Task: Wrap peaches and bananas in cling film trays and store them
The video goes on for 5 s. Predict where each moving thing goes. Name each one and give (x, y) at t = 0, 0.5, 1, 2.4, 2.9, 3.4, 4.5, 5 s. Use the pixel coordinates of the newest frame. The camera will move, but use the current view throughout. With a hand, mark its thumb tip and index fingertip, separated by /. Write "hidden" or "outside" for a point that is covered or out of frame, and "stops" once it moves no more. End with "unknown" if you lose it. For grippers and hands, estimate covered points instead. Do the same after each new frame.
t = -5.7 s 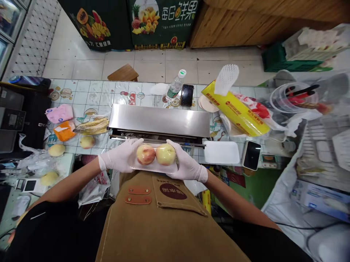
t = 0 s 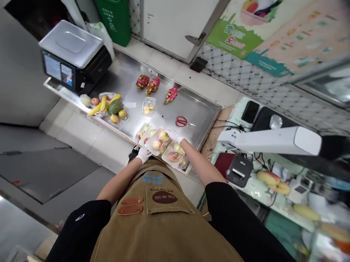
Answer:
left hand: (150, 143)/(150, 143) (150, 148)/(152, 145) (151, 149)/(152, 151) outside outside outside/(7, 171) outside outside
right hand: (168, 128)/(167, 127) (187, 139)/(185, 138) (181, 215)/(178, 215) outside (77, 217)/(72, 227) (21, 138)/(18, 143) outside outside

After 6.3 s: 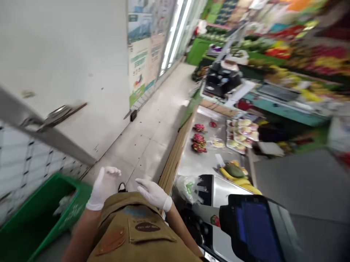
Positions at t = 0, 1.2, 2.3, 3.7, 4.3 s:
left hand: (105, 167)/(113, 173) (165, 79)/(163, 81) (189, 55)/(189, 54) (232, 57)/(230, 56) (263, 60)/(261, 59)
right hand: (139, 187)/(136, 180) (178, 76)/(175, 81) (209, 47)/(205, 51) (252, 50)/(250, 53) (270, 59)/(267, 61)

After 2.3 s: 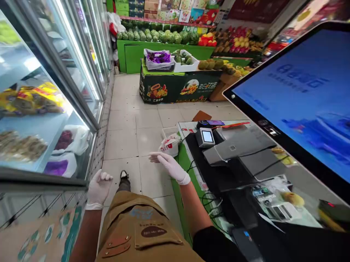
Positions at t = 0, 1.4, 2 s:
left hand: (104, 171)/(99, 179) (181, 81)/(179, 80) (222, 75)/(218, 74)
right hand: (158, 156)/(149, 155) (217, 73)/(212, 77) (241, 78)/(236, 82)

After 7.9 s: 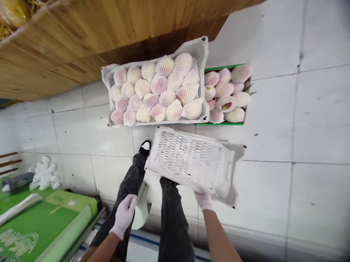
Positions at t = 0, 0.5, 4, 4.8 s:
empty white plastic crate: (191, 162) hidden (185, 159) (185, 159)
peach in white foam net: hidden hidden (162, 231) (168, 250)
peach in white foam net: hidden hidden (146, 168) (162, 197)
left hand: (136, 198)/(137, 199) (137, 194)/(138, 197) (143, 151)/(154, 151) (134, 118)/(125, 113)

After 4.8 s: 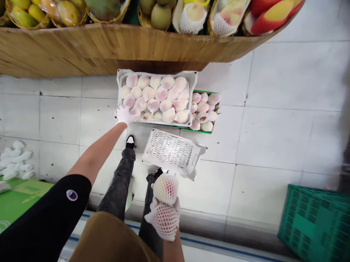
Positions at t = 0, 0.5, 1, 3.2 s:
peach in white foam net: (158, 206) (161, 213) (159, 219) hidden
peach in white foam net: (158, 172) (161, 184) (160, 190) hidden
left hand: (139, 115)/(130, 110) (141, 122)/(131, 110) (140, 120)/(130, 110) outside

